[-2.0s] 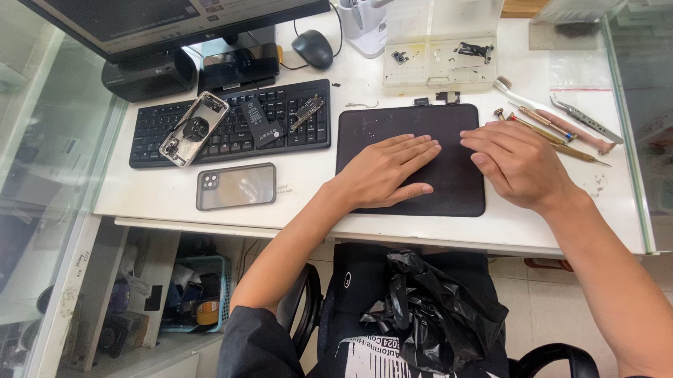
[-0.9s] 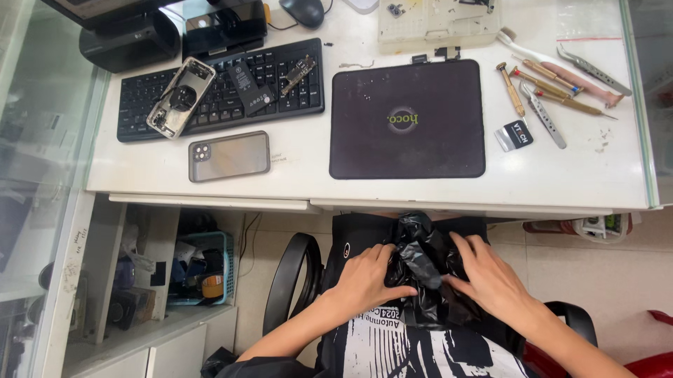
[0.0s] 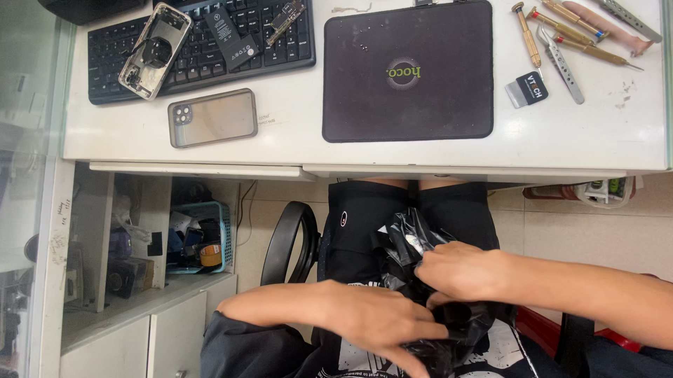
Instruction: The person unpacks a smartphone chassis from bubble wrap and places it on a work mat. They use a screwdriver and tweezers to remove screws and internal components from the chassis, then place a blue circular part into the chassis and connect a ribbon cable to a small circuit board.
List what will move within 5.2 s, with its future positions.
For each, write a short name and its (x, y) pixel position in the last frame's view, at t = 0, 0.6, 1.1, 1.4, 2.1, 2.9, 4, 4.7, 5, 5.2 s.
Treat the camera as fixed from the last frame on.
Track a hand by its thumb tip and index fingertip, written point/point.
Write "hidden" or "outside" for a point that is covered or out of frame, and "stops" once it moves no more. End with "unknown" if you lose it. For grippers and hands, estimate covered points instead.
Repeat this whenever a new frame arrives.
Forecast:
black plastic bag: (442, 299) (428, 284) (554, 284) (634, 273) (557, 257) stops
clear bubble wrap sleeve: hidden hidden (421, 232) (442, 183) (416, 133) (365, 137) (379, 126) (381, 109) (371, 92) (282, 78)
white foam sheet: hidden hidden hidden hidden (413, 148) (403, 185) outside stops
phone chassis with blue ring: hidden hidden (412, 230) (432, 183) hidden hidden hidden (410, 127) (450, 135) (491, 117)
left hand: (422, 366)/(430, 341) (402, 252)/(435, 226) (369, 255)/(381, 180) (391, 215)/(394, 137) (411, 151)/(448, 179) (388, 150)/(421, 151) (361, 137)/(423, 159) (328, 126)/(347, 105) (308, 118)/(320, 104) (233, 110)/(228, 94)
right hand: (430, 293)/(430, 273) (435, 237)/(429, 207) (522, 287)/(508, 261) (541, 298)/(530, 271) (445, 259)/(451, 246) (429, 242)/(464, 233) (461, 217)/(461, 203) (479, 161)/(476, 154) (514, 144)/(492, 148) (559, 125)/(534, 134)

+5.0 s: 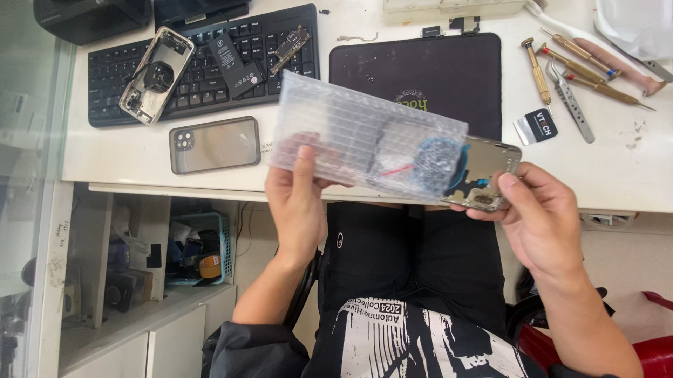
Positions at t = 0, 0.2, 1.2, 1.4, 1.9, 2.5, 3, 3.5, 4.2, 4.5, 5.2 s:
clear bubble wrap sleeve: (370, 140) (274, 120) (83, 134) (99, 125) (104, 115) stops
phone chassis with blue ring: (447, 168) (487, 151) (451, 130) (466, 127) (452, 111) (246, 61) (239, 66) (253, 55) stops
silver phone chassis with black coil: (157, 76) (157, 76) (157, 76) (157, 76) (151, 82) (119, 50) (357, 147) (452, 135) (460, 96) (447, 119) (448, 121)
left hand: (303, 151)/(315, 136) (226, 144)/(220, 127) (39, 96)/(21, 76) (64, 89)/(36, 67) (167, 108)/(127, 64) (150, 84)/(101, 24) (337, 186)/(370, 120) (461, 149)/(506, 133) (412, 153)/(440, 122) (446, 192)/(449, 160) (444, 189)/(445, 162)
right hand: (510, 176)/(488, 179) (554, 157)/(529, 165) (481, 88)/(478, 76) (495, 81)/(484, 72) (478, 62)/(469, 50) (249, 11)/(249, 11) (246, 8)/outside (533, 92)/(519, 73) (526, 121)/(521, 107) (490, 137)/(489, 123) (467, 150)/(465, 138)

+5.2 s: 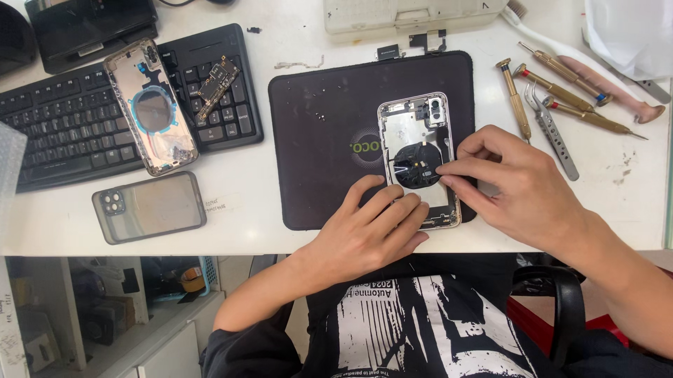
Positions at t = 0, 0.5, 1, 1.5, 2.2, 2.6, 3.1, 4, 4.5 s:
silver phone chassis with black coil: (420, 162) (419, 163) (418, 163) (420, 170) (413, 195) (416, 196) (412, 197) (409, 199) (415, 196)
brass screwdriver with black band: (515, 100) (515, 100) (515, 100) (515, 100) (515, 100) (515, 100) (515, 100) (504, 81) (533, 182)
left hand: (423, 236)/(421, 207) (420, 236)/(422, 207) (421, 236)/(420, 206) (427, 247)/(427, 217) (415, 233)/(410, 174) (421, 260)/(421, 172) (411, 237)/(412, 171) (411, 236)/(413, 170) (416, 236)/(417, 168)
right hand: (446, 183)/(443, 169) (470, 181)/(455, 168) (467, 187)/(442, 172) (457, 199)/(456, 172) (522, 127)/(515, 112) (530, 143)/(526, 125) (534, 140)/(532, 122) (511, 101)/(515, 83) (508, 179)/(542, 164)

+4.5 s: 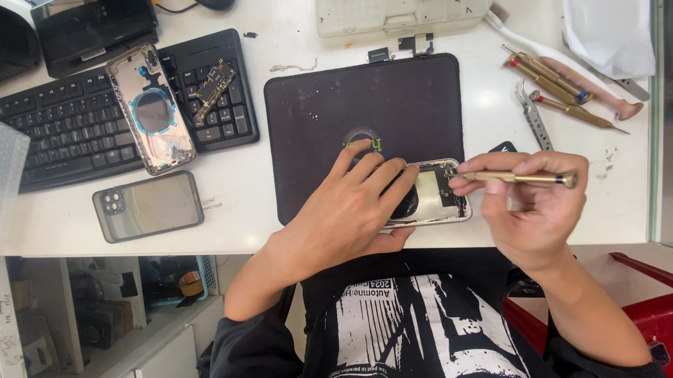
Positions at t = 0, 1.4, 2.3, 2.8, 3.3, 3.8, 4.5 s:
brass screwdriver with black band: (517, 177) (438, 185) (433, 182) (432, 180) (427, 180) hidden hidden
left hand: (409, 233)/(409, 167) (404, 233)/(402, 168) (402, 234)/(399, 172) (403, 232)/(395, 181) (400, 233)/(402, 161) (400, 230)/(402, 155) (398, 233)/(400, 155)
right hand: (496, 175)/(528, 160) (444, 202)/(446, 194) (452, 211)/(437, 186) (448, 208)/(431, 184) (442, 201)/(426, 177) (432, 207)/(428, 174) (442, 196)/(435, 165)

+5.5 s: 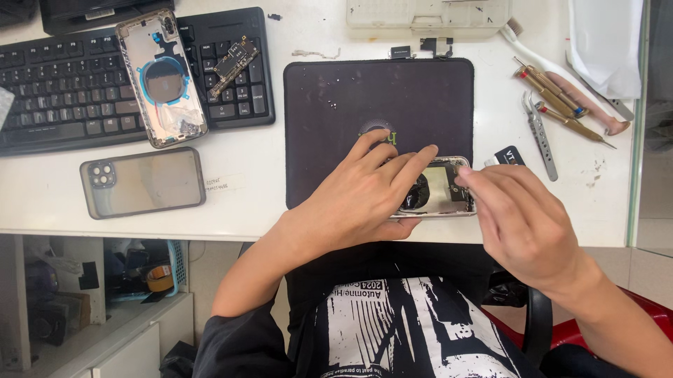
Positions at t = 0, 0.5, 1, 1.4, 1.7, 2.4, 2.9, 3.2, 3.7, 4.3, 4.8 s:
brass screwdriver with black band: (463, 181) (518, 170) (510, 160) (508, 156) (514, 152) (511, 157) (546, 153) (554, 156) stops
left hand: (413, 226)/(426, 145) (411, 224)/(428, 156) (415, 224)/(425, 170) (414, 225)/(426, 166) (416, 225)/(425, 165) (443, 203)/(441, 158) (432, 89)/(429, 83) (438, 78)/(437, 68) (424, 190)/(411, 170) (430, 191)/(425, 179) (421, 191)/(430, 174)
right hand: (469, 191)/(469, 162) (502, 170)/(536, 142) (498, 164)/(527, 131) (499, 159)/(521, 130) (507, 154)/(527, 127) (510, 157)/(525, 126) (540, 152)/(565, 126) (549, 155)/(578, 132) (549, 154)/(584, 134) stops

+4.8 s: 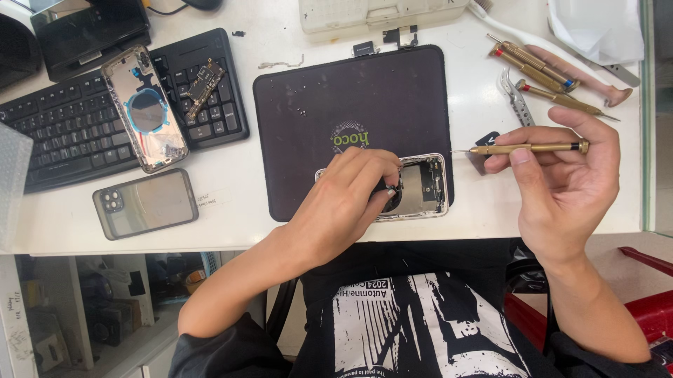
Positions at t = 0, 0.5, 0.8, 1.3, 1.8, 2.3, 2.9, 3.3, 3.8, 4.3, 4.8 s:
silver phone chassis with black coil: (385, 188) (383, 191) (380, 178) (402, 180) (411, 182) (406, 187) (400, 189) stops
brass screwdriver with black band: (526, 148) (532, 148) (528, 154) (432, 167) (411, 156) (401, 148) (395, 147) (395, 147) (393, 148) (389, 147) hidden
left hand: (387, 195)/(390, 179) (381, 235)/(385, 155) (391, 214)/(352, 150) (415, 262)/(357, 148) (429, 259)/(373, 144) (402, 273)/(360, 130) (398, 276)/(358, 130) (398, 277)/(357, 131) (397, 274)/(359, 130) (395, 275)/(359, 131) (393, 276)/(364, 131)
right hand: (517, 146)/(551, 119) (523, 147)/(563, 118) (517, 153)/(563, 127) (445, 187)/(450, 180) (425, 191)/(422, 174) (416, 189)/(414, 171) (414, 186)/(408, 171) (411, 191)/(408, 170) (407, 194)/(405, 171) (408, 189)/(396, 167) (402, 182)/(395, 165)

